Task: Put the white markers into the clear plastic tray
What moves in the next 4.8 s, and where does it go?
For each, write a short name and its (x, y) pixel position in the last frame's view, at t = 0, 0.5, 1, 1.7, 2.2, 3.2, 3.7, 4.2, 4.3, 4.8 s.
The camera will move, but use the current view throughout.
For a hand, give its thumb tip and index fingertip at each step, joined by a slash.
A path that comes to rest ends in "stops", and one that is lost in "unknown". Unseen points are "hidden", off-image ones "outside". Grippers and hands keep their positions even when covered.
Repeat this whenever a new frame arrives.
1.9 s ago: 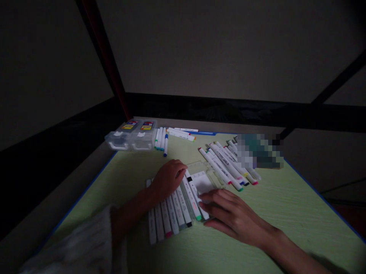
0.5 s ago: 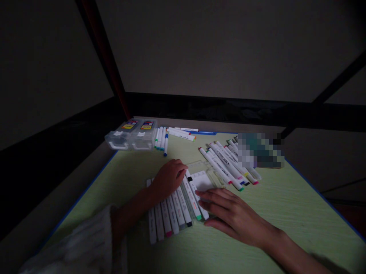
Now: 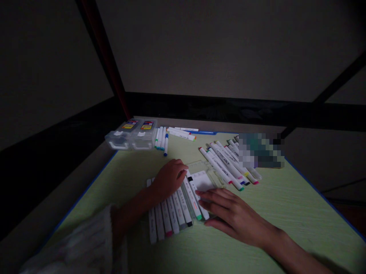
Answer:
left hand: (186, 171)/(189, 173) (186, 172)/(189, 173) (186, 172)/(189, 172) (186, 173)/(189, 176) (186, 172)/(188, 178) (183, 171)/(187, 171) (178, 168)/(181, 165) (178, 167)/(173, 159) (178, 166)/(172, 158) (175, 164)/(169, 160)

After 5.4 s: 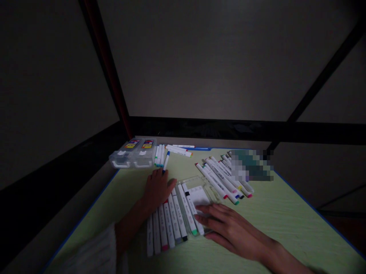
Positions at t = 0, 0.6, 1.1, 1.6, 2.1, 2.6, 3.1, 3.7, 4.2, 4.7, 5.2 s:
white marker with blue caps: (166, 161) (174, 165) (176, 165) (176, 168) (178, 169) (180, 169) (184, 169) (192, 179) (199, 186) (202, 189) (204, 191)
left hand: (173, 180)/(169, 175) (174, 180)/(172, 180) (173, 179)/(174, 178) (170, 174)/(176, 174) (172, 175)/(174, 174) (174, 177)/(176, 178) (179, 179)/(180, 180) (187, 190)/(189, 191) (192, 199)/(194, 200) (194, 203)/(197, 203) (196, 205)/(198, 205)
right hand: (207, 238)/(195, 220) (207, 238)/(194, 220) (208, 237)/(194, 220) (207, 238)/(194, 220) (207, 237)/(194, 220) (208, 238)/(194, 220) (207, 244)/(193, 219) (208, 237)/(198, 203) stops

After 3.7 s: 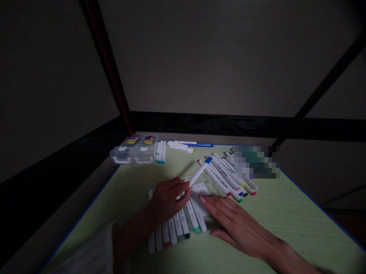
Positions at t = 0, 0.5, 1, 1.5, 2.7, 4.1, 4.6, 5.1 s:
white marker with blue caps: (196, 176) (203, 183) (206, 187) (208, 189) (210, 194) (207, 206) (206, 210) (204, 210)
left hand: (189, 187)/(192, 188) (195, 196)/(197, 197) (197, 200)/(200, 200) (199, 203)/(201, 202) (206, 218)/(205, 213) (193, 197)/(204, 180) (193, 198)/(207, 185) (192, 197)/(205, 190)
right hand: (210, 234)/(201, 201) (210, 233)/(203, 199) (210, 232)/(203, 199) (210, 233)/(202, 200) (212, 227)/(202, 199) (221, 234)/(204, 223) (217, 236)/(203, 230) (217, 235)/(204, 230)

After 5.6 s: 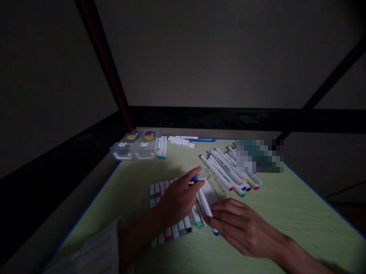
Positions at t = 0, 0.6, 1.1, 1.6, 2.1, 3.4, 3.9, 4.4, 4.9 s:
left hand: (191, 190)/(205, 183) (190, 189)/(205, 183) (192, 178)/(200, 177) (193, 174)/(193, 173) (192, 174)/(190, 172) stops

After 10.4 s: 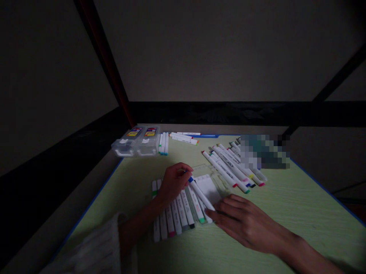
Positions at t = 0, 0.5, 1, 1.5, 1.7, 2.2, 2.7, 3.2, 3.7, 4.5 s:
left hand: (192, 174)/(192, 173) (192, 174)/(192, 172) (193, 175)/(192, 172) (192, 175)/(193, 171) (191, 175)/(193, 171) (191, 176)/(194, 172) (190, 178)/(195, 174) (190, 180)/(197, 175) (191, 180)/(197, 175) (193, 183)/(201, 177)

